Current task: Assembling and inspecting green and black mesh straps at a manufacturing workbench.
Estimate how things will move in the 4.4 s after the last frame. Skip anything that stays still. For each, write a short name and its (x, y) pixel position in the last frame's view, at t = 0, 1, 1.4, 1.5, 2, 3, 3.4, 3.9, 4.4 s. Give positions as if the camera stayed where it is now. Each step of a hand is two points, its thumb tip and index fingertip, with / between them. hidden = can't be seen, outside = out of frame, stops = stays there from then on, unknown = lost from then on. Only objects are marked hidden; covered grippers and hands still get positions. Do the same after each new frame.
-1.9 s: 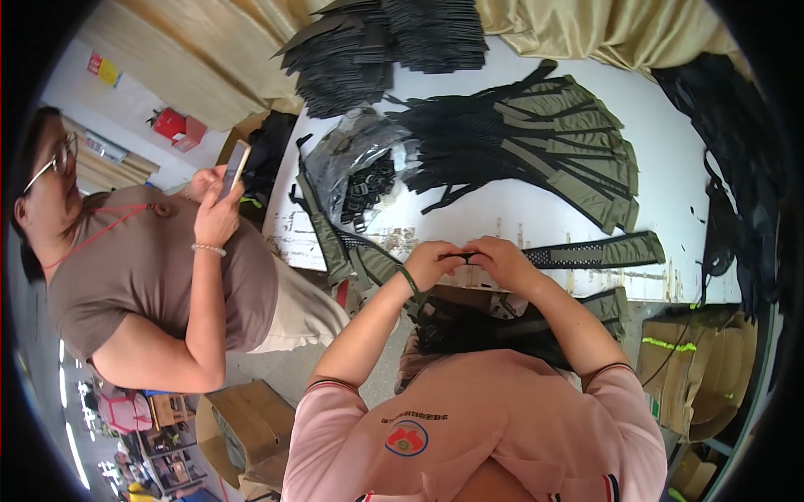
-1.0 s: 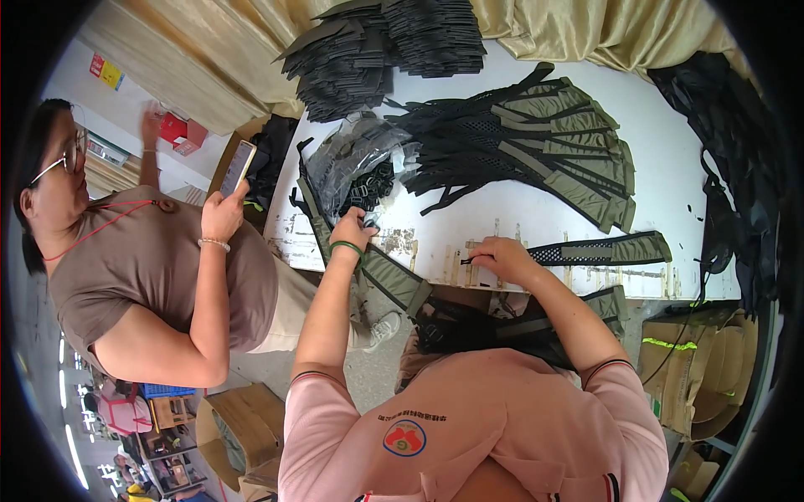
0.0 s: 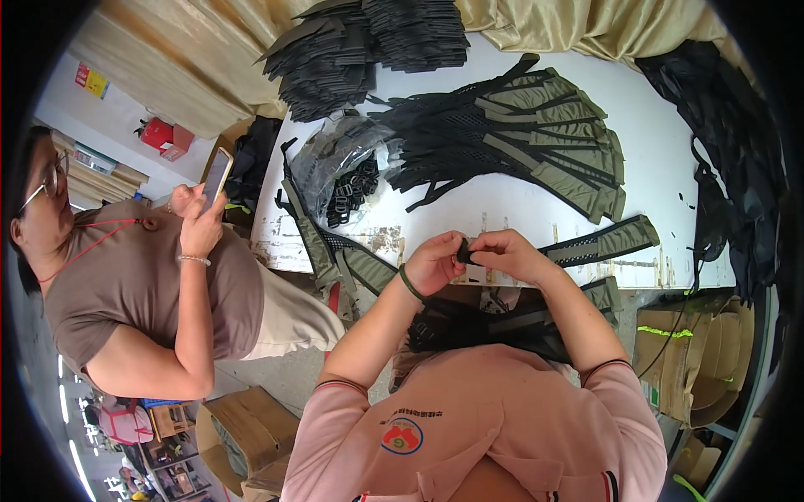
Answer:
green and black mesh strap: (574, 250) (576, 248) (580, 247) (579, 247) (569, 246) (561, 239) (565, 242) (544, 308) (544, 308)
green and black mesh strap: hidden hidden hidden hidden hidden hidden hidden (534, 170) (535, 189)
black plastic buckle: (462, 250) (471, 250) (475, 245) (477, 245) (477, 239) (485, 241) (488, 252) hidden hidden
left hand: (457, 236)/(462, 242) (465, 236)/(470, 244) (470, 235)/(474, 239) (473, 236)/(475, 239) (473, 230)/(472, 231) (483, 251)/(480, 236) (486, 264)/(488, 246) (431, 318)/(434, 308) (450, 307)/(445, 275)
right hand: (477, 259)/(470, 255) (483, 256)/(480, 250) (490, 254)/(485, 247) (491, 251)/(486, 245) (494, 245)/(491, 232) (487, 246)/(491, 251) (495, 235)/(493, 236) (532, 188)/(541, 151) (542, 205)/(544, 164)

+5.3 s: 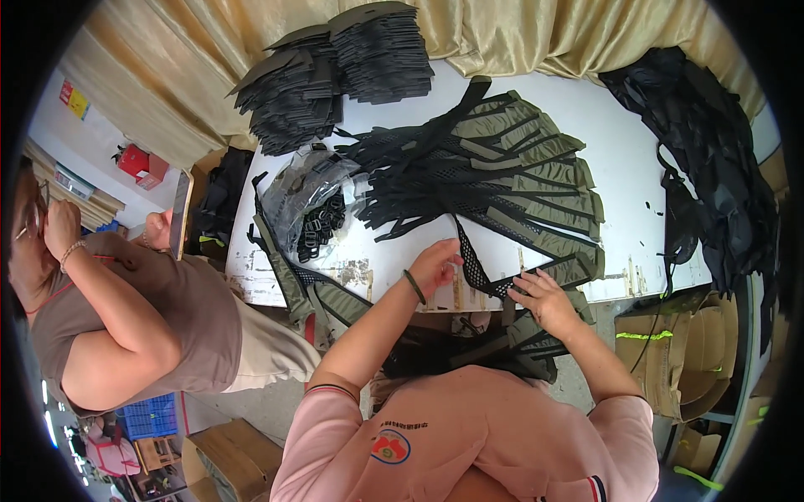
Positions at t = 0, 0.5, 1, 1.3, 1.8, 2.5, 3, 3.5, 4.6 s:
green and black mesh strap: (518, 284) (512, 277) (513, 258) (513, 259) (519, 269) (531, 270) (540, 263) (548, 269) (544, 275)
left hand: (456, 242)/(463, 246) (423, 259)/(430, 246) (411, 301)/(411, 282) (411, 286)/(409, 271) (419, 285)/(419, 283) (327, 238)/(313, 229) (334, 236)/(330, 233) (413, 257)/(418, 242) (425, 265)/(440, 255)
right hand: (533, 306)/(515, 292) (549, 299)/(530, 280) (559, 279)/(542, 255) (559, 280)/(542, 256) (441, 289)/(432, 269) (429, 286)/(429, 282) (411, 279)/(411, 274) (440, 259)/(436, 259) (442, 282)/(439, 284)

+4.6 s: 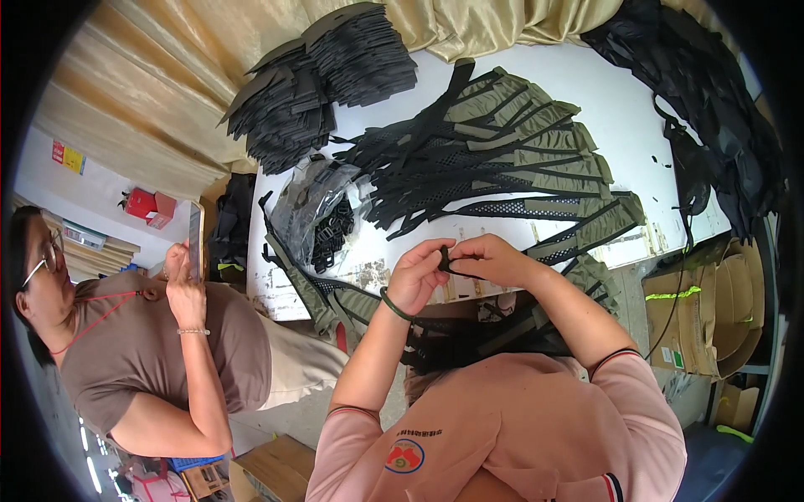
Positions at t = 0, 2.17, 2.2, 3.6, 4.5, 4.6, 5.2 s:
green and black mesh strap: (559, 246) (539, 240) (540, 239) (546, 238) (532, 283) (530, 331) (529, 316)
green and black mesh strap: (518, 208) (518, 208) (518, 208) (518, 208) (518, 208) (518, 208) (537, 212)
black plastic buckle: (445, 259) (459, 257) (461, 257) (466, 269) (432, 318) hidden hidden
left hand: (438, 255)/(451, 243) (451, 258)/(446, 256) (453, 260)/(448, 257) (467, 290)/(462, 262) (439, 330)/(431, 321) (428, 346)/(419, 342) (436, 273)/(429, 255)
right hand: (457, 270)/(455, 272) (460, 272)/(468, 256) (460, 271)/(468, 255) (470, 270)/(487, 259) (528, 296)/(534, 288) (548, 327)/(553, 321) (462, 225)/(458, 216)

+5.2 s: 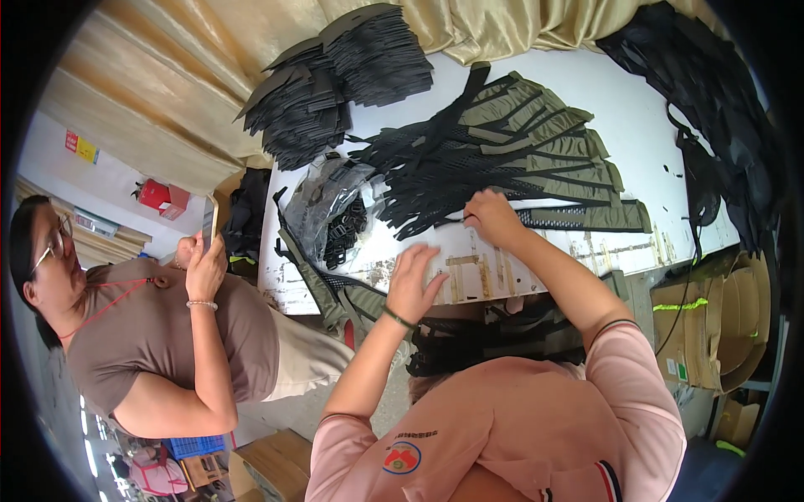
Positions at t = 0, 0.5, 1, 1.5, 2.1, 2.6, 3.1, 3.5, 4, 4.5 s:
green and black mesh strap: (546, 217) (550, 242) (555, 243) (563, 247) (563, 250) (563, 246) (563, 246) (564, 248) (566, 249) (557, 245)
black plastic buckle: hidden hidden hidden (407, 254) (449, 261) stops
left hand: (445, 272)/(439, 255) (439, 261)/(437, 261) (347, 246)/(336, 240) (403, 257)/(402, 248) (441, 262)/(449, 248) (444, 262)/(457, 250) (446, 258)/(460, 244) (447, 263)/(461, 252) (451, 264)/(460, 250) (454, 255)/(453, 255)
right hand: (472, 227)/(469, 218) (451, 269)/(448, 263) (463, 265)/(464, 262) (461, 255)/(458, 257) (463, 268)/(459, 270) (465, 266)/(460, 260) (461, 263)/(461, 256) (466, 274)/(463, 268) stops

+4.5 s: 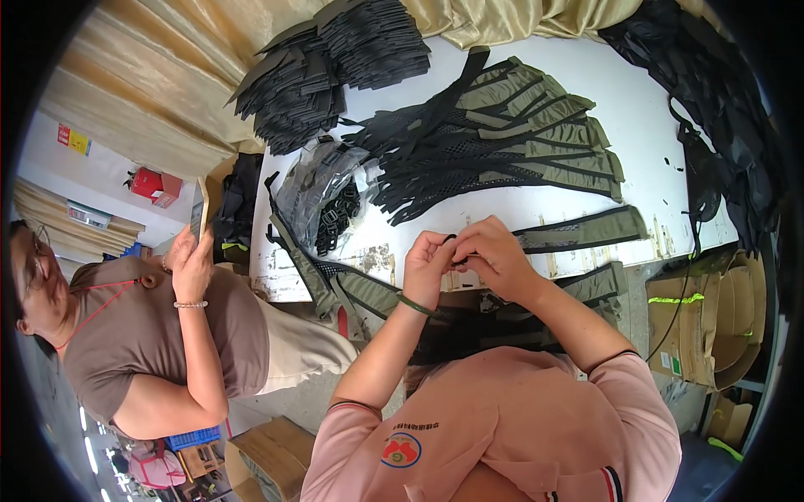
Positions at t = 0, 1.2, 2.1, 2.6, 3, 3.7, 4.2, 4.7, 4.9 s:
green and black mesh strap: (559, 236) (553, 235) (537, 310) hidden hidden hidden hidden hidden hidden
green and black mesh strap: (446, 98) (446, 98) (446, 98) (450, 96) (459, 114) (505, 187) (523, 244) (540, 250) (546, 252)
black plastic buckle: (452, 248) (472, 260) hidden hidden hidden hidden hidden hidden hidden
left hand: (452, 243)/(451, 242) (470, 273)/(472, 258) (410, 334)/(393, 338) (420, 145)/(407, 137) (450, 144)/(458, 150) (349, 269)/(357, 258) (415, 260)/(424, 257) (418, 268)/(419, 256) (430, 268)/(428, 256)
right hand: (467, 257)/(466, 252) (478, 248)/(475, 240) (515, 204)/(515, 186) (497, 188)/(506, 148) (501, 188)/(508, 146) (530, 181)/(528, 168) (536, 234)/(535, 212) (446, 269)/(449, 269) (449, 271)/(455, 276)

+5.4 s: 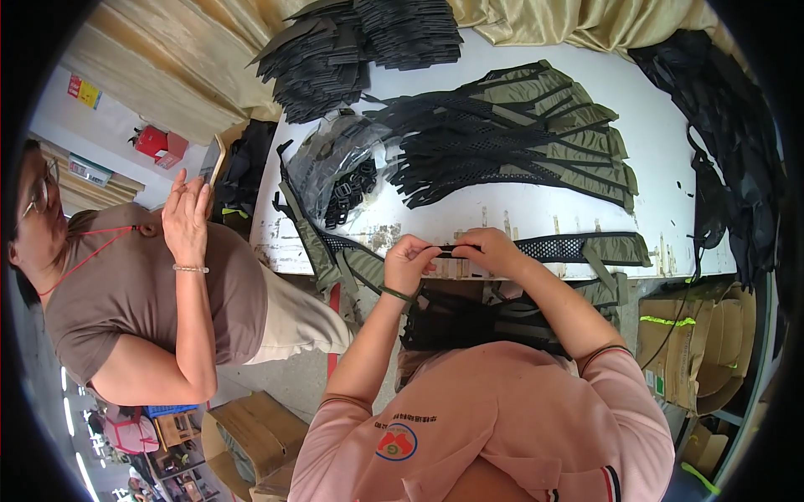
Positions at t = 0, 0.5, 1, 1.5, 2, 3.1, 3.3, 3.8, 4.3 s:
black plastic buckle: hidden hidden (353, 195) (457, 245) (465, 253) (469, 249) (466, 241) (473, 247) (481, 250)
left hand: (436, 250)/(431, 251) (353, 199)/(350, 193) (360, 201)/(350, 187) (446, 244)/(456, 244) (456, 251)/(465, 243) (462, 243)/(462, 227) (461, 238)/(462, 228) (468, 240)/(465, 239) (472, 254)/(473, 248)
right hand: (458, 253)/(456, 248) (453, 254)/(454, 251) (459, 241)/(455, 241) (473, 244)/(468, 247) (479, 257)/(473, 258) (482, 260)/(470, 241) (483, 254)/(475, 244) (479, 260)/(482, 248) (484, 255)/(494, 245)

